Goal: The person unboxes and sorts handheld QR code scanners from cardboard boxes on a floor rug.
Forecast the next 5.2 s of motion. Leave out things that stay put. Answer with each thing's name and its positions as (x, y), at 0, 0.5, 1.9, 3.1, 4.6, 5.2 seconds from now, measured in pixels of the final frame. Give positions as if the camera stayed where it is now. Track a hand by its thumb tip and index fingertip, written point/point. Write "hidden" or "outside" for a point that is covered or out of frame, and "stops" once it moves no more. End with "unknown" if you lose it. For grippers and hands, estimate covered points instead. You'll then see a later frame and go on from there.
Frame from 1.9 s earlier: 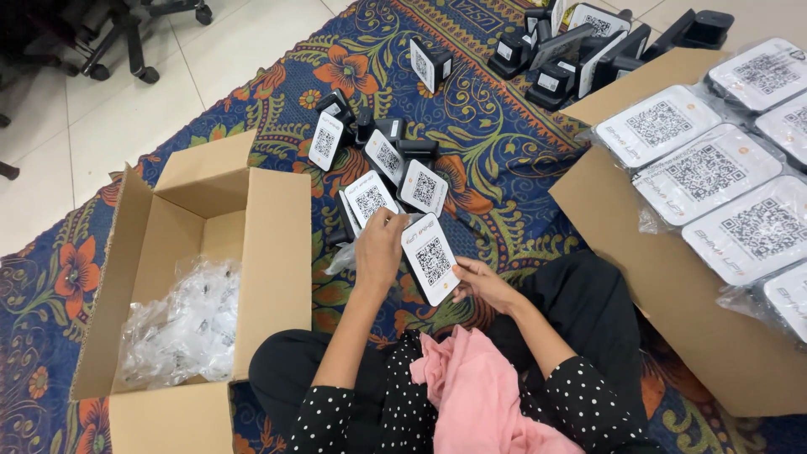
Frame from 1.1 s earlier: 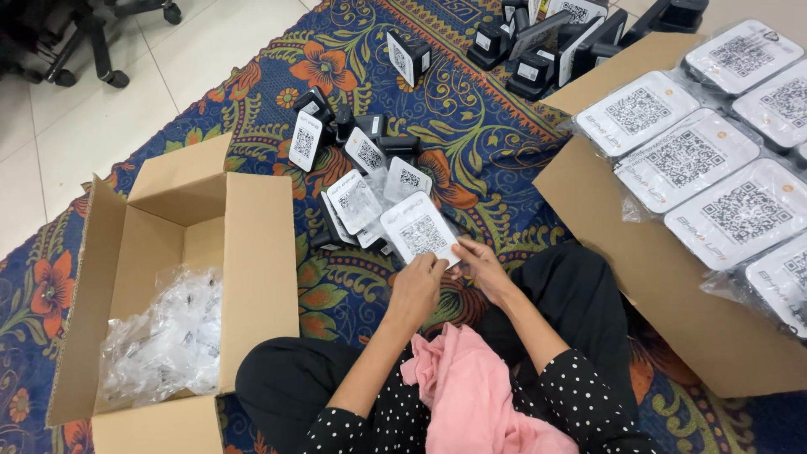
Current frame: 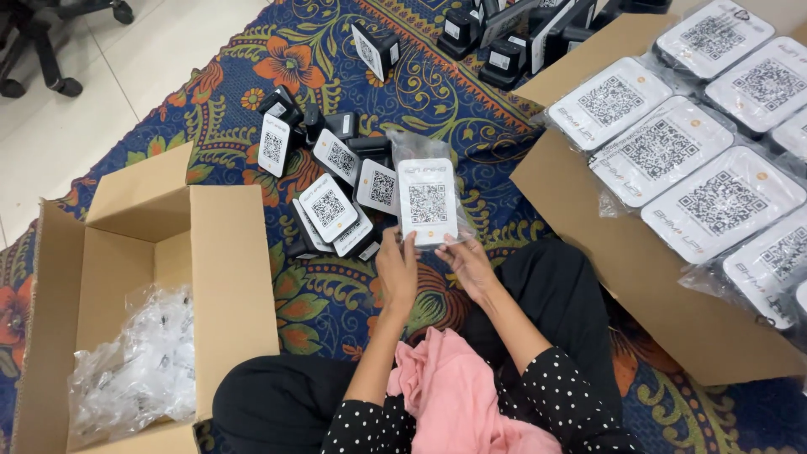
QR code stand with white face: (427, 202) (423, 227) (427, 245) outside outside outside
clear plastic bag: (426, 187) (432, 231) (423, 247) outside outside outside
cardboard box full of bagged QR stands: (681, 195) (681, 195) (681, 195) (681, 195) (681, 195) (671, 216)
left hand: (409, 232)/(402, 229) (424, 263)/(422, 261) (426, 267)/(430, 262) outside outside (493, 115)/(482, 112)
right hand: (448, 238)/(443, 226) (444, 241)/(440, 236) (432, 228)/(443, 218) outside outside (496, 91)/(503, 74)

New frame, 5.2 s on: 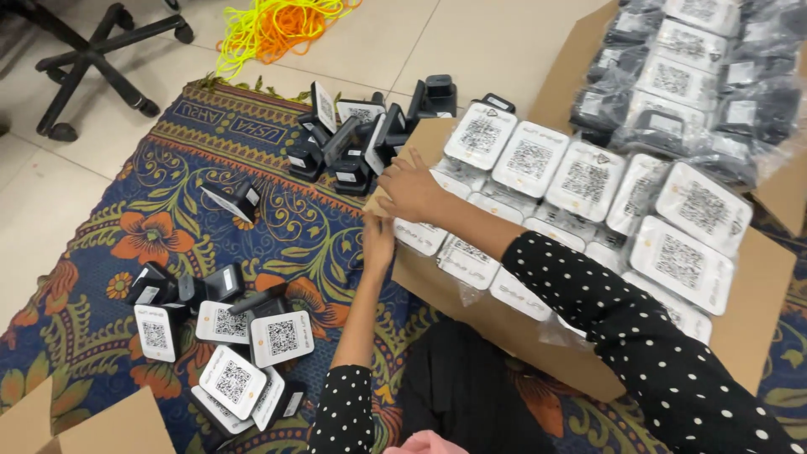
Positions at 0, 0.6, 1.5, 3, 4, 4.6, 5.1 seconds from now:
cardboard box full of bagged QR stands: (574, 252) (576, 256) (655, 275) (636, 290) stops
black QR code stand: hidden hidden (439, 105) (435, 101) (339, 186) (280, 354) (288, 354)
black QR code stand: (494, 106) (494, 106) (494, 106) (489, 87) (388, 125) (335, 329) (335, 358)
left hand: (388, 215)/(378, 211) (399, 207)/(402, 202) (479, 243)/(482, 234) (455, 147)/(442, 95) (363, 213)/(319, 163) (309, 361)/(252, 340) (323, 274)/(303, 244)
right hand: (381, 201)/(382, 182) (395, 211)/(413, 188) (484, 237)/(493, 227) (477, 112)/(487, 76) (403, 163)/(398, 141) (349, 356)/(339, 335) (353, 263)/(358, 240)

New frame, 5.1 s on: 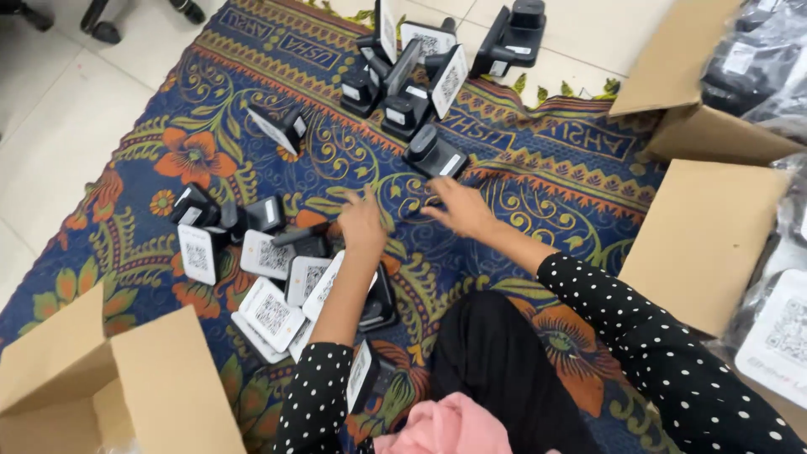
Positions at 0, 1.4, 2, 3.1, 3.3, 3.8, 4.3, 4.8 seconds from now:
black QR code stand: (444, 83) (340, 203) (289, 304) hidden hidden hidden (247, 297) (247, 297)
black QR code stand: (403, 69) (399, 218) (323, 264) hidden hidden hidden hidden hidden
black QR code stand: (429, 40) (429, 40) (429, 40) (429, 40) (405, 52) (409, 77) (281, 187) (254, 238)
black QR code stand: (517, 35) (517, 35) (517, 35) (517, 35) (499, 43) (507, 60) (355, 195) (301, 266)
left hand: (379, 222)/(360, 185) (348, 215)/(334, 232) (328, 325)/(311, 326) (404, 88)/(392, 34) (396, 57)/(404, 9) (393, 79)/(395, 69) (275, 190)/(275, 178) (252, 249)/(243, 244)
right hand: (422, 213)/(429, 187) (406, 255)/(405, 243) (350, 306)/(327, 293) (473, 54)/outside (496, 36)/outside (512, 32)/(504, 15) (351, 186)/(342, 158) (296, 259)/(273, 221)

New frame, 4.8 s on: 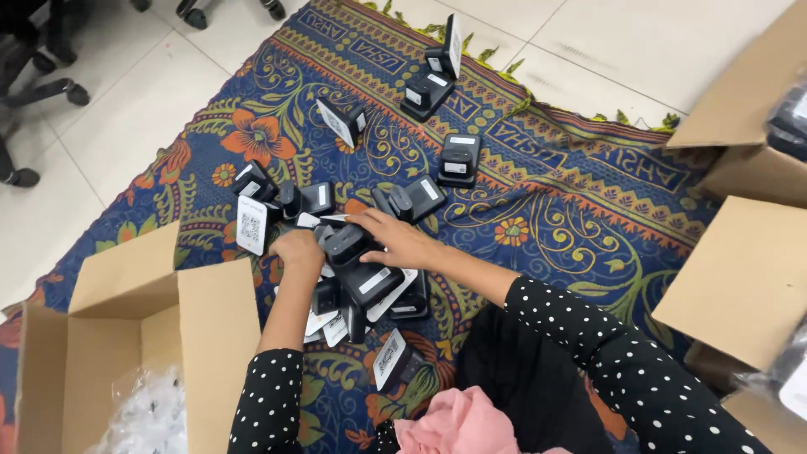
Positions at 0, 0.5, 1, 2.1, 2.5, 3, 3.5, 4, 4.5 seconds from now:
black QR code stand: (363, 267) hidden hidden hidden hidden (343, 363) stops
black QR code stand: (459, 159) (459, 159) (395, 169) (451, 218) stops
black QR code stand: (426, 95) (426, 95) (426, 95) (418, 109) (410, 101) (305, 213) (256, 303) (274, 341) (274, 341)
black QR code stand: (448, 49) (448, 49) (448, 49) (439, 58) (447, 64) (383, 202) (314, 298) stops
black QR code stand: (342, 121) (342, 121) (342, 121) (342, 121) (342, 121) (342, 121) (342, 121) (342, 121) (338, 143)
black QR code stand: (411, 199) (411, 199) (411, 199) (411, 199) (411, 199) (411, 199) (411, 199) (411, 199) (414, 234)
left hand: (309, 245)/(300, 238) (505, 179)/(508, 143) (431, 161)/(429, 163) (420, 128)/(403, 89) (410, 123)/(405, 95) (310, 234)/(293, 203) (268, 305)/(233, 311) (274, 250)/(254, 242) (357, 157)/(373, 136)
right hand: (365, 260)/(349, 219) (532, 161)/(543, 137) (524, 142)/(534, 118) (428, 94)/(427, 54) (435, 82)/(444, 61) (391, 211)/(384, 187) (314, 330)/(310, 299) (330, 265)/(337, 234) (419, 272)/(403, 221)

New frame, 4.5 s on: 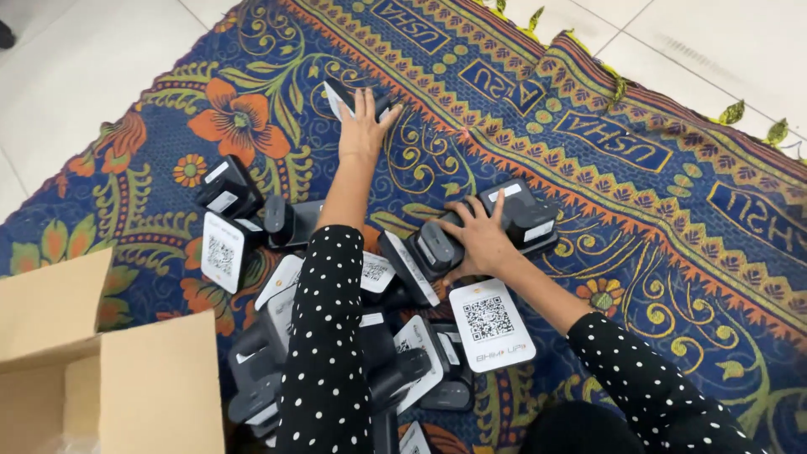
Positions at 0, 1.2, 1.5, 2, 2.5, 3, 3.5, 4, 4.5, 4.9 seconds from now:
empty cardboard box: hidden hidden outside outside outside outside hidden (356, 287) (663, 191) (628, 205)
black QR code stand: (523, 217) (458, 227) (412, 276) (419, 294) stops
black QR code stand: (353, 105) (304, 219) stops
black QR code stand: (448, 240) (414, 274) hidden hidden hidden hidden hidden hidden hidden hidden
left hand: (376, 126)/(399, 99) (336, 315)/(326, 282) outside/(165, 428) outside outside outside outside (584, 292)/(591, 266) (497, 237)/(512, 234) (513, 261)/(520, 262)
right hand: (450, 288)/(434, 221) (470, 272)/(465, 242) (407, 320)/(389, 288) outside outside outside outside (385, 451)/(381, 412) (541, 364)/(548, 334) (592, 354)/(603, 300)

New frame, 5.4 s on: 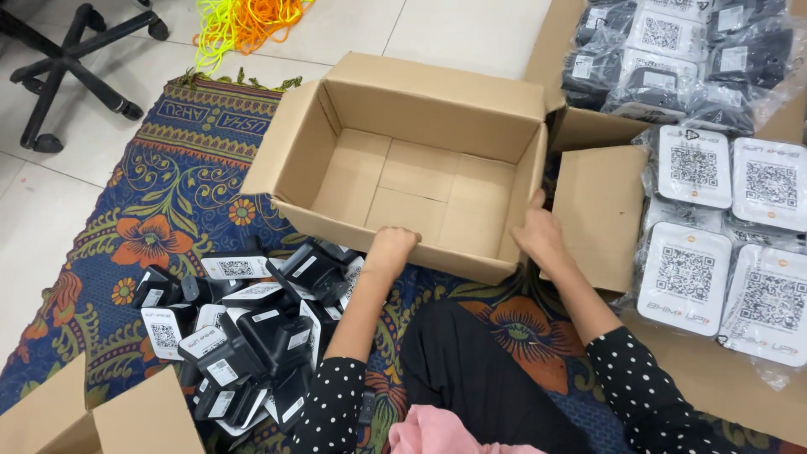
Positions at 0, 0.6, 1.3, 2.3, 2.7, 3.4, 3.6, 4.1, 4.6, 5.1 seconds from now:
empty cardboard box: (410, 170) (419, 186) (459, 205) outside outside outside outside outside outside hidden
cardboard box of plastic bags: (95, 422) (95, 422) (95, 422) (95, 422) outside outside outside stops
left hand: (403, 246)/(411, 244) (398, 273)/(408, 270) (456, 273)/(464, 270) (289, 400)/(271, 376) outside outside outside outside outside outside
right hand: (518, 227)/(546, 189) (513, 169)/(533, 105) (564, 157)/(582, 145) (289, 372)/(275, 354) outside outside outside outside outside outside

